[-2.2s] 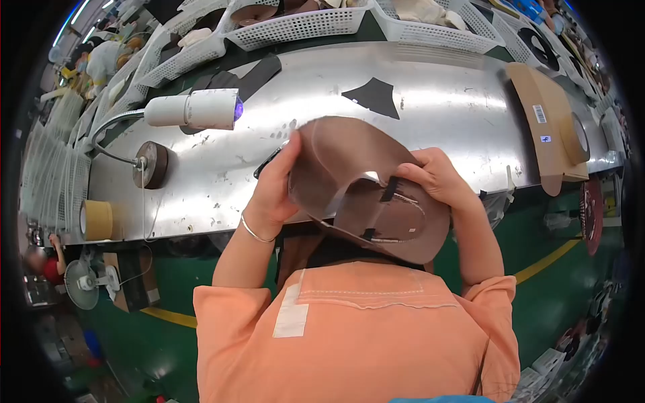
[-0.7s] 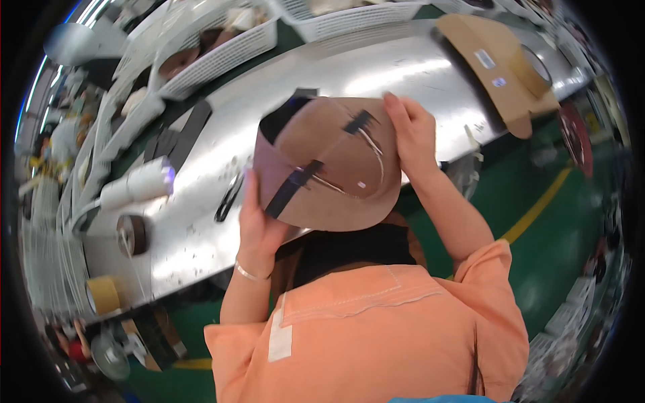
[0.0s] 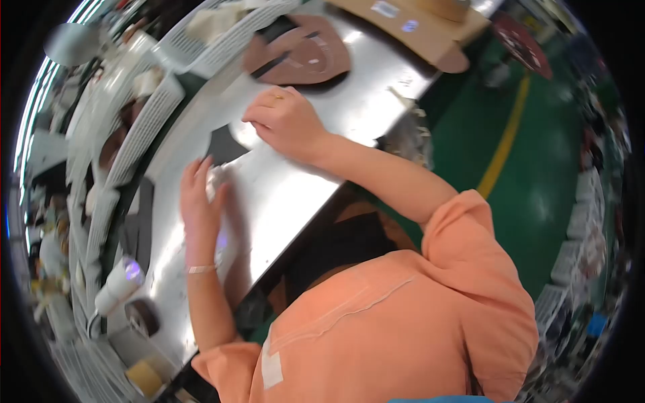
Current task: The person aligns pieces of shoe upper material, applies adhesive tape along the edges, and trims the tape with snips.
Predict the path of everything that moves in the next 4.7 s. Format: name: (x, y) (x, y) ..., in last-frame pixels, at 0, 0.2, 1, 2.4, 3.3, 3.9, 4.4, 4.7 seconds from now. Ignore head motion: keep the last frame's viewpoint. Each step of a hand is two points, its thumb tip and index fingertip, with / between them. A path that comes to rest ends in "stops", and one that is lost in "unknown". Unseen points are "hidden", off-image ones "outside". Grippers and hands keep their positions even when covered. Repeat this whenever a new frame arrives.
small black heel piece: (225, 146) (225, 146) (225, 146) (225, 146) (225, 146) (214, 149) (271, 118) (292, 135)
black U-shaped shoe upper with brown underside: (137, 227) (137, 227) (137, 227) (137, 227) (137, 227) (130, 229) (202, 216) (194, 225)
left hand: (221, 185)/(209, 159) (223, 176)/(219, 158) (143, 302)/(112, 299) (137, 293)/(90, 278) (175, 255)/(169, 244) (143, 244)/(142, 241) (238, 262)/(229, 243) (249, 234)/(241, 214)
right hand: (257, 125)/(246, 116) (239, 201)/(232, 206) unknown

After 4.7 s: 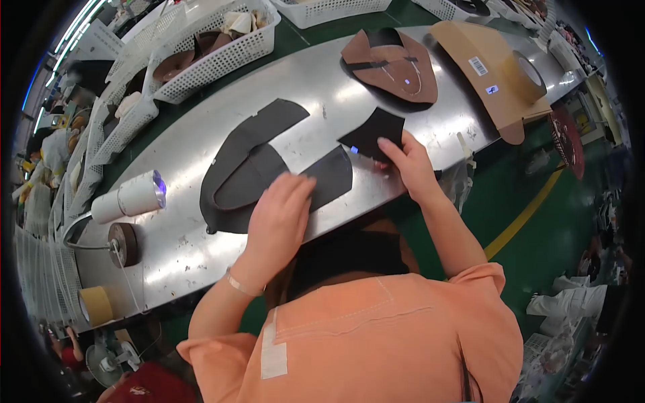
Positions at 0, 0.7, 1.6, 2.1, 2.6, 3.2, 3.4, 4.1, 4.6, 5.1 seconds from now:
small black heel piece: (373, 135) (361, 182) (355, 159) (360, 159) stops
black U-shaped shoe upper with brown underside: (257, 171) (239, 170) (240, 173) (244, 176) (245, 179) (273, 189) stops
white basket of brown shoe uppers: (212, 48) (212, 48) (212, 48) (212, 48) (218, 38) outside outside outside outside outside
white basket of cream fabric pieces: (331, 8) (331, 8) (331, 8) (331, 8) (331, 8) outside outside outside (192, 36) (200, 40)
left hand: (309, 203)/(312, 181) (303, 175)/(304, 163) (311, 178)/(317, 171) (311, 180)/(317, 172) (312, 179)/(319, 170) (329, 50)/(323, 43) (345, 29)/(340, 2) (281, 28)/(255, 22) (210, 66)/(207, 42) (187, 78)/(179, 72)
right hand: (381, 142)/(377, 137) (370, 175)/(369, 170) (354, 124)/(358, 108) (261, 10)/(274, 21) (278, 25)/(285, 18) (447, 28)/(454, 17) (484, 53)/(485, 48) (483, 49)/(481, 49) (410, 12)/(405, 14) (410, 7)/(407, 9)

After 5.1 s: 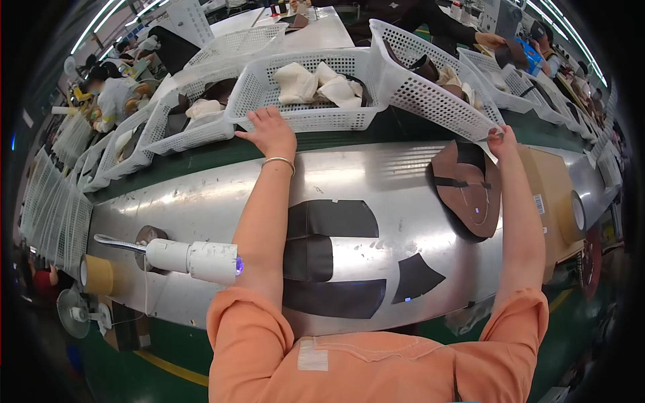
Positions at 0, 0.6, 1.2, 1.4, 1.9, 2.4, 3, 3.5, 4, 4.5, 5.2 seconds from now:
small black heel piece: (416, 278) (416, 278) (416, 278) (416, 278) (407, 285) (387, 304) (378, 293) (377, 292) (377, 292) (374, 298) (370, 278)
black U-shaped shoe upper with brown underside: (321, 258) (321, 258) (321, 258) (321, 258) (291, 237) (293, 237) stops
white basket of brown shoe uppers: (435, 84) (440, 90) (448, 135) stops
white basket of cream fabric pieces: (305, 92) (317, 90) (326, 101) (315, 174) stops
left hand: (277, 123)/(270, 112) (286, 123)/(277, 112) (307, 125)/(294, 100) (368, 211)/(369, 190) (357, 285)/(351, 277) (350, 284)/(357, 279) (353, 290)/(361, 283) (354, 290)/(362, 283) (354, 290)/(361, 282) (361, 284)/(359, 288) (358, 279)/(351, 286)
right hand: (499, 124)/(495, 124) (463, 108)/(468, 110) (448, 150)/(445, 137) (436, 253)/(447, 239) (414, 286)/(425, 281) (396, 301)/(394, 292) (376, 278)/(374, 275) (373, 277)/(373, 274) (373, 277)/(373, 272) (369, 289)/(376, 268) (377, 297)/(376, 288)

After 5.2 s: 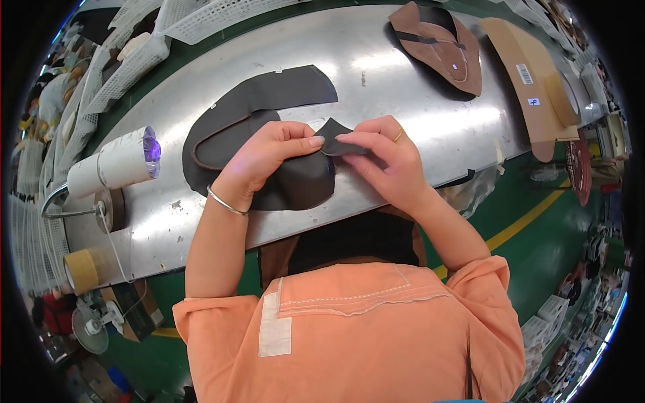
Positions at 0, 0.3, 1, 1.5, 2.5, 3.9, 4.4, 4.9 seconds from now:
small black heel piece: (338, 139) (340, 140) (336, 134) (339, 131) (335, 129) (332, 115) (361, 135) (405, 118)
black U-shaped shoe upper with brown underside: (250, 131) (249, 132) (245, 133) (246, 133) (246, 133) (230, 133) (261, 150) (329, 133)
left hand: (320, 140)/(315, 153) (315, 135)/(314, 149) (320, 138)/(319, 143) (317, 132)/(314, 139) (314, 128)/(316, 132) (304, 118)/(299, 124) (277, 78)/(263, 67) (321, 13)/(308, 34)
right hand: (352, 160)/(345, 143) (356, 168)/(341, 155) (347, 171)/(337, 160) (351, 178)/(337, 165) (346, 180)/(333, 169) (310, 148)/(309, 149) (337, 171)/(335, 160) (395, 150)/(382, 130)

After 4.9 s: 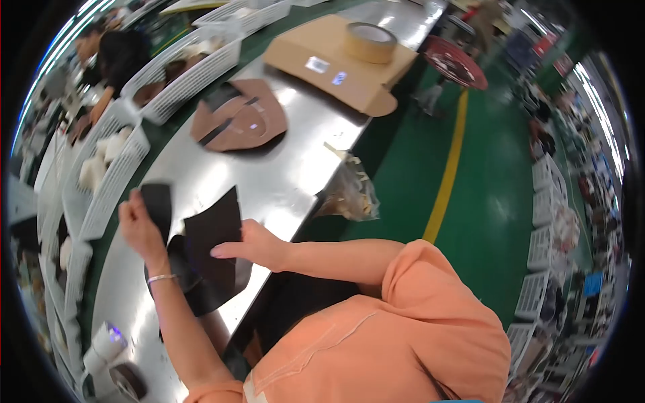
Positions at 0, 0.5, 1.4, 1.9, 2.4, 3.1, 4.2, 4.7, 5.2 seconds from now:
small black heel piece: (214, 224) (224, 252) (190, 236) (178, 241) (177, 244) (183, 242) stops
black U-shaped shoe upper with brown underside: (186, 267) (219, 205) (212, 201) (202, 212) (193, 220) (194, 220) stops
left hand: (134, 194)/(141, 209) (200, 229)/(196, 241) (175, 260)/(192, 253) (180, 258)/(184, 261) (185, 262)/(191, 265) (193, 262)/(200, 264) stops
right hand: (215, 253)/(206, 244) (265, 266)/(259, 266) (236, 273)/(232, 277) (262, 279)/(242, 284) (232, 274)/(228, 268) (219, 261)/(220, 251) (219, 264)/(225, 255) stops

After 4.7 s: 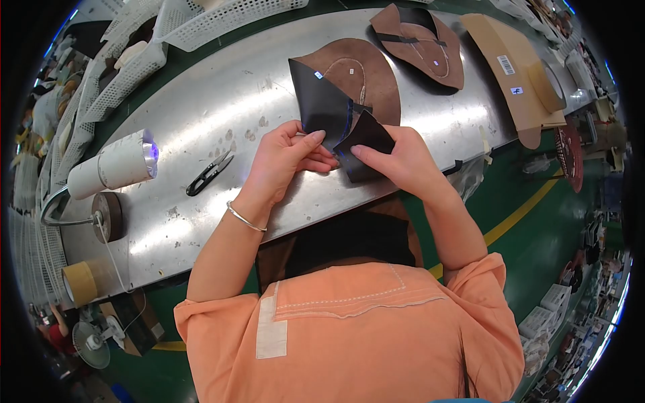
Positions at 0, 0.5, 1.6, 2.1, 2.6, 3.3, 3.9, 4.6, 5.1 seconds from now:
small black heel piece: (324, 105) (323, 104) (320, 109) (321, 110) (318, 109) (318, 111) (320, 113) (318, 119) (317, 119)
left hand: (322, 130)/(323, 135) (323, 132)/(323, 135) (327, 151)/(330, 145) (326, 154)/(329, 149) (334, 153)/(331, 146) (332, 150)/(330, 141) (333, 153)/(332, 140) (336, 151)/(332, 137) (336, 148)/(333, 134)
right hand: (358, 150)/(361, 146) (356, 152)/(358, 149) (363, 149)/(363, 139) (359, 145)/(362, 133) (355, 147)/(356, 137) (351, 147)/(352, 134) (358, 146)/(361, 137) (353, 146)/(357, 142) (353, 145)/(358, 142)

